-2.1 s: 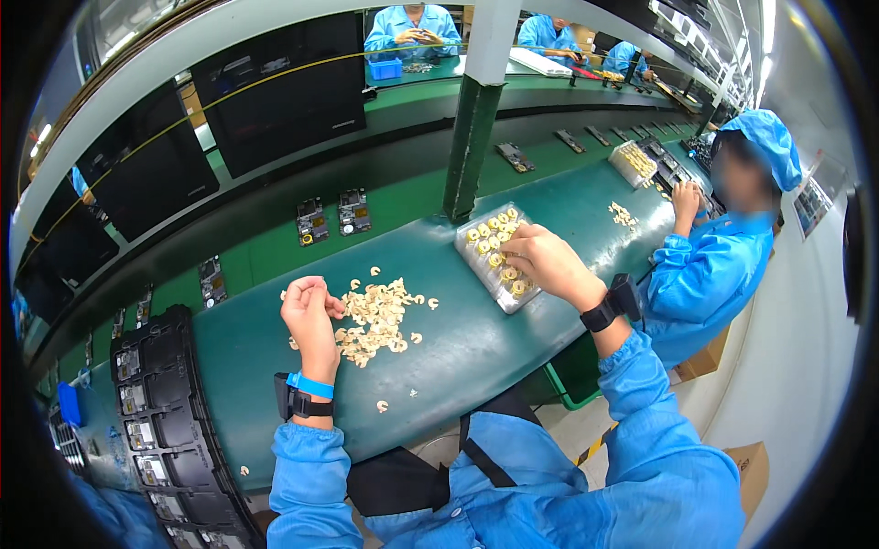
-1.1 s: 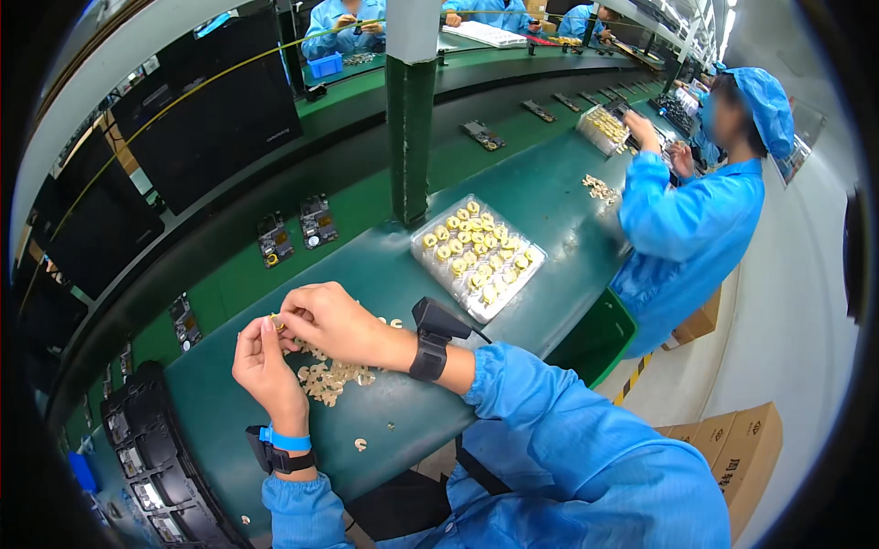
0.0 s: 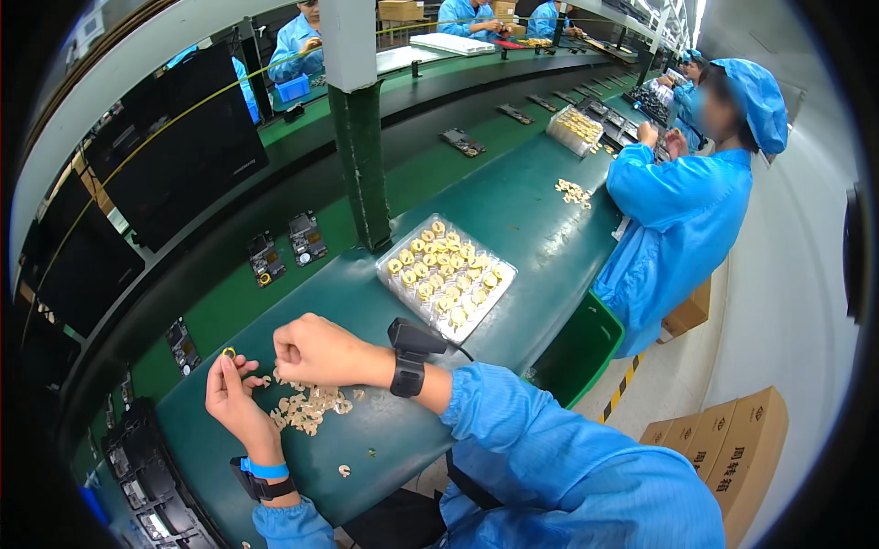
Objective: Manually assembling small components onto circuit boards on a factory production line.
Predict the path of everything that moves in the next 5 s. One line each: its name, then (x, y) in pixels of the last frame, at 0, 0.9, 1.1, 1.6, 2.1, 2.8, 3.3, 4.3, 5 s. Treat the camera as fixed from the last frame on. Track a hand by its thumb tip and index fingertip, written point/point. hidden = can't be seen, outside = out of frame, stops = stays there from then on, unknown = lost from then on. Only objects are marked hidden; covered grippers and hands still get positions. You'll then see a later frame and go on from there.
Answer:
black circuit board: (183, 346) (183, 346) (183, 346) (183, 346) (227, 294) (300, 266) (293, 270) (295, 282) (286, 287)
small yellow ring: (229, 354) (265, 353) (264, 352) (269, 330) (267, 315) (296, 260) (289, 271) (269, 350) (266, 349)
left hand: (224, 359)/(232, 352) (260, 356)/(271, 356) (263, 355)/(272, 353) (199, 344)/(193, 355) (211, 302)/(207, 303) (276, 330)/(288, 325) (265, 334)/(275, 328) (262, 346)/(276, 329) (263, 346)/(272, 329)
right hand: (284, 365)/(293, 360) (278, 351)/(271, 342) (277, 346)/(276, 339) (278, 332)/(282, 327) (285, 337)/(280, 307) (305, 293)/(311, 251) (311, 275)/(312, 262) (282, 340)/(287, 340) (277, 340)/(281, 341)

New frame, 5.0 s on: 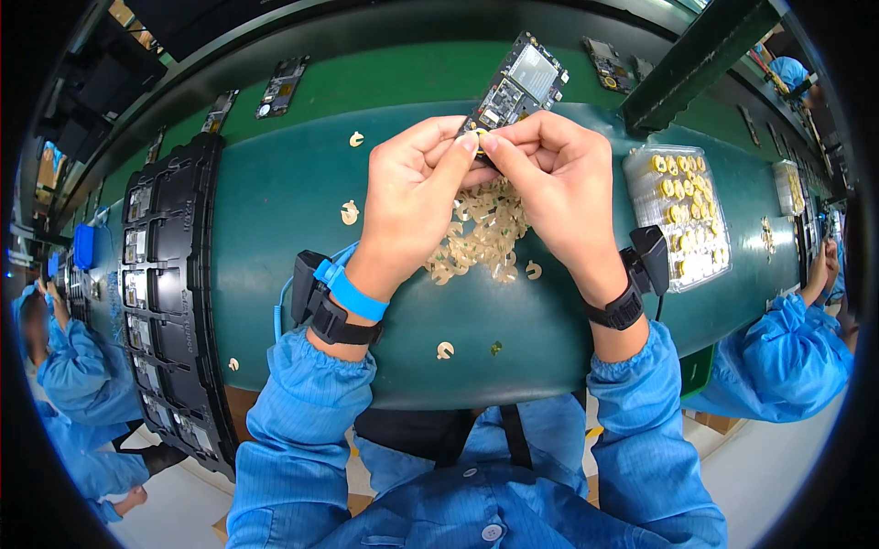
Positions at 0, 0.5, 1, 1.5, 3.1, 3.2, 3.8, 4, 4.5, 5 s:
black circuit board: (514, 93) (518, 101) (532, 100) (536, 104) (451, 30) (452, 34) outside stops
small yellow ring: (479, 140) (479, 144) (484, 143) (483, 143) (449, 58) (449, 60) (498, 28) stops
small yellow ring: hidden hidden hidden hidden hidden hidden hidden (670, 216) (517, 164) (457, 129)
left hand: (474, 134)/(492, 123) (470, 134)/(488, 123) (470, 135)/(488, 123) (471, 134)/(487, 124) (444, 137)/(455, 129) (448, 139)/(459, 132) (436, 135)/(449, 131) (433, 133)/(445, 129) (501, 165)/(515, 156) (445, 124)/(461, 123)
right hand: (494, 140)/(494, 145) (490, 140)/(492, 147) (490, 143)/(495, 146) (490, 142)/(495, 148) (475, 55)/(496, 63) (479, 59)/(501, 62) (702, 187)/(703, 179) (674, 232)/(678, 215) (528, 169)/(529, 175) (477, 134)/(468, 135)

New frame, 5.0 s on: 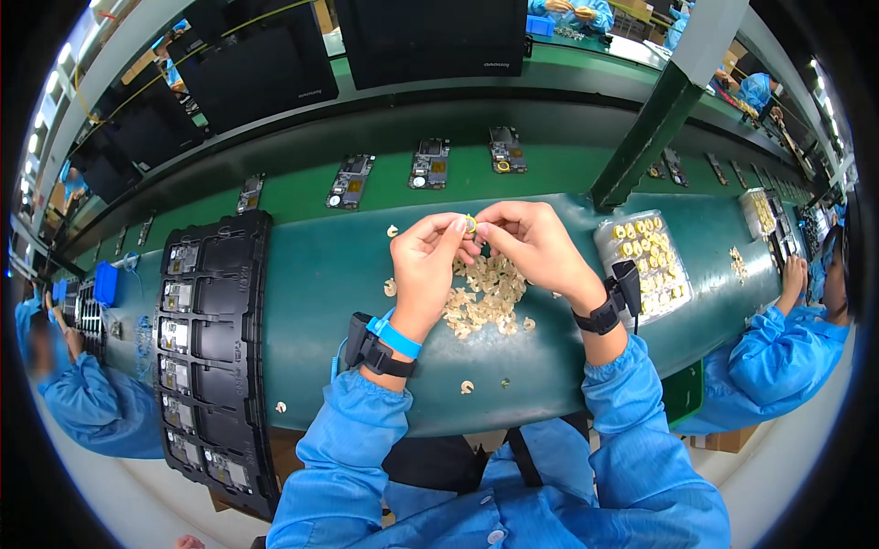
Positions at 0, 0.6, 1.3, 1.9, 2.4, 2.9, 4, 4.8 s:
black circuit board: (350, 181) (350, 181) (350, 181) (350, 181) (350, 181) (350, 181) (455, 167) (465, 155)
small yellow ring: (470, 225) (473, 224) (465, 226) (469, 225) (469, 227) (499, 198) (543, 177) (504, 193)
left hand: (462, 222)/(472, 220) (471, 231)/(476, 216) (453, 222)/(465, 223) (459, 222)/(465, 219) (457, 221)/(470, 229) (456, 218)/(459, 214) (498, 157)/(488, 173) (441, 168)/(433, 165)
right hand: (484, 229)/(477, 229) (481, 237)/(485, 239) (482, 236)/(486, 234) (482, 232)/(481, 224) (489, 233)/(487, 225) (507, 201)/(503, 204) (544, 178)/(540, 180) (510, 193)/(506, 190)

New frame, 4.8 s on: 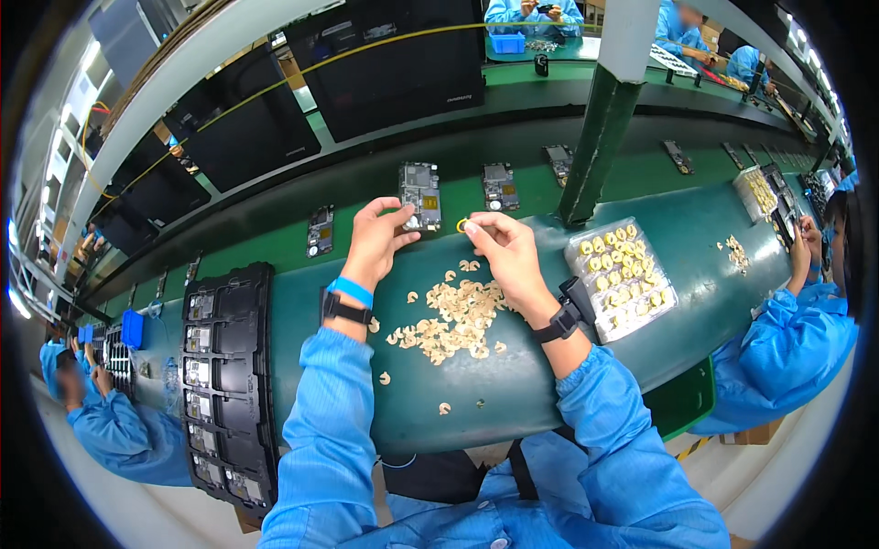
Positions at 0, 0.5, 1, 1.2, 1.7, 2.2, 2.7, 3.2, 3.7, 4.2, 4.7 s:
black circuit board: (420, 196) (428, 226) (407, 243) (412, 249) (411, 260) (411, 262) (410, 266) (409, 267) (407, 268) (417, 247) (457, 187)
small yellow ring: (464, 225) (429, 248) (411, 267) (399, 280) (401, 286) (400, 288) (399, 292) (397, 293) (396, 294) (408, 279) (454, 208)
left hand: (409, 208)/(403, 206) (412, 259)/(428, 250) (411, 260)/(428, 249) (413, 259)/(432, 247) (416, 259)/(434, 247) (421, 262)/(435, 246) (428, 265)/(439, 249) (426, 266)/(439, 253) (420, 262)/(430, 251) (426, 262)/(432, 256) (405, 257)/(410, 258)
right hand: (469, 225)/(467, 222) (450, 247)/(447, 244) (451, 253)/(452, 248) (440, 265)/(441, 258) (442, 264)/(445, 258) (442, 265)/(444, 257) (444, 266)/(450, 261) (442, 265)/(444, 257) (444, 263)/(444, 254) (453, 251)/(464, 225) (477, 183)/(480, 162)

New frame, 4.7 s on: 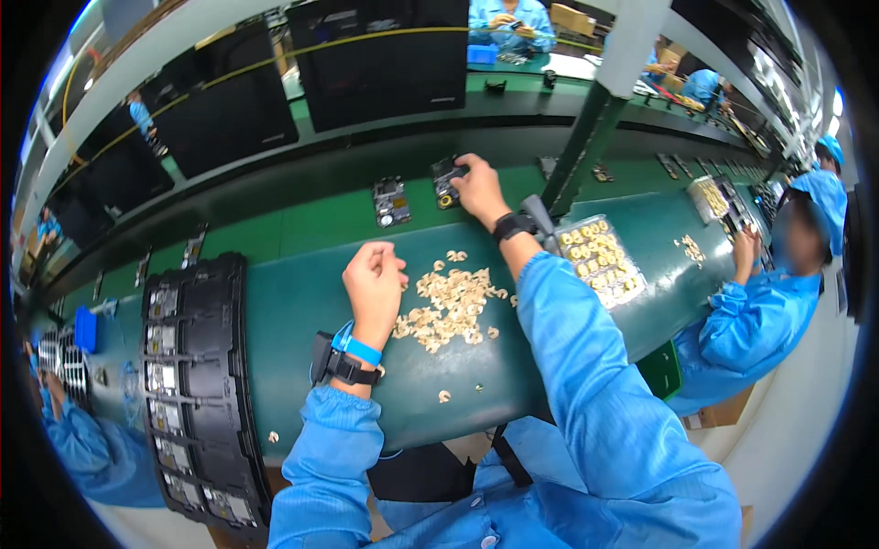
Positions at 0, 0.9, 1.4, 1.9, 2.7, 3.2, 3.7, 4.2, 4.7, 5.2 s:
black circuit board: (448, 181) (501, 179) stops
black circuit board: (194, 246) (194, 246) (194, 246) (194, 246) (194, 246) (194, 246) (194, 246) (194, 246) (194, 246) (267, 215)
small yellow ring: (445, 200) (501, 194) (501, 194) (501, 194) (501, 194) (501, 194) (501, 194) (501, 194) (501, 194) hidden
small yellow ring: hidden (573, 253) (473, 249) (420, 253) (429, 258) (420, 253) (411, 248) (426, 255) (429, 254) (433, 248)
left hand: (394, 246)/(398, 248) (391, 249)/(396, 250) (434, 259)/(440, 258) (412, 252)/(417, 253) (426, 257)/(428, 249) (411, 251)/(419, 249) (405, 248)/(411, 244) (419, 252)/(429, 257) (422, 255)/(429, 254) (259, 230)/(251, 229)
right hand: (458, 181)/(461, 161) (581, 260)/(578, 250) (485, 248)/(489, 248) (431, 254)/(427, 256) (440, 262)/(446, 262) (438, 263)/(441, 262) (441, 270)/(443, 264) (444, 258)/(443, 249) (436, 254)/(435, 253) (436, 248)/(438, 250)

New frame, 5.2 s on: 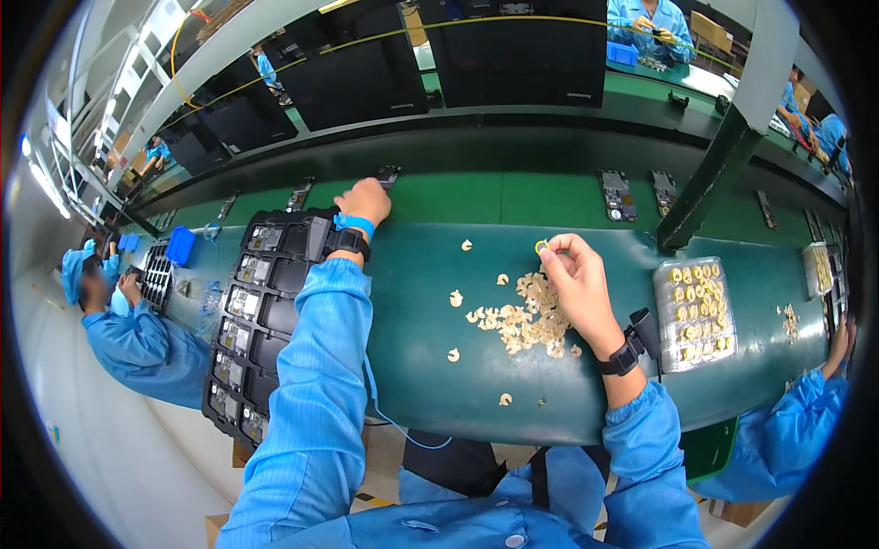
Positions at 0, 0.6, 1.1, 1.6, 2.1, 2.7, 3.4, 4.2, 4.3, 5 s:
black circuit board: (386, 180) (445, 185) (552, 247) (548, 249) (547, 251) (547, 248) (548, 248) (522, 228) (524, 224) (563, 195)
small yellow ring: (543, 248) (543, 252) (532, 270) (525, 274) (525, 274) (525, 274) (524, 273) (505, 257) (509, 254) (552, 207)
left hand: (378, 192)/(370, 190) (425, 192)/(436, 190) (519, 262)/(533, 248) (520, 264)/(533, 249) (519, 265)/(533, 249) (528, 273)/(535, 248) (523, 271)/(532, 247) (505, 257)/(505, 235) (501, 255)/(500, 233) (488, 247)/(494, 244)
right hand: (545, 250)/(547, 252) (549, 251)/(549, 256) (540, 270)/(540, 271) (536, 272)/(536, 273) (537, 273)/(537, 276) (537, 275)/(541, 276) (536, 273)/(540, 275) (533, 241)/(542, 251) (529, 234)/(537, 246) (618, 266)/(628, 265)

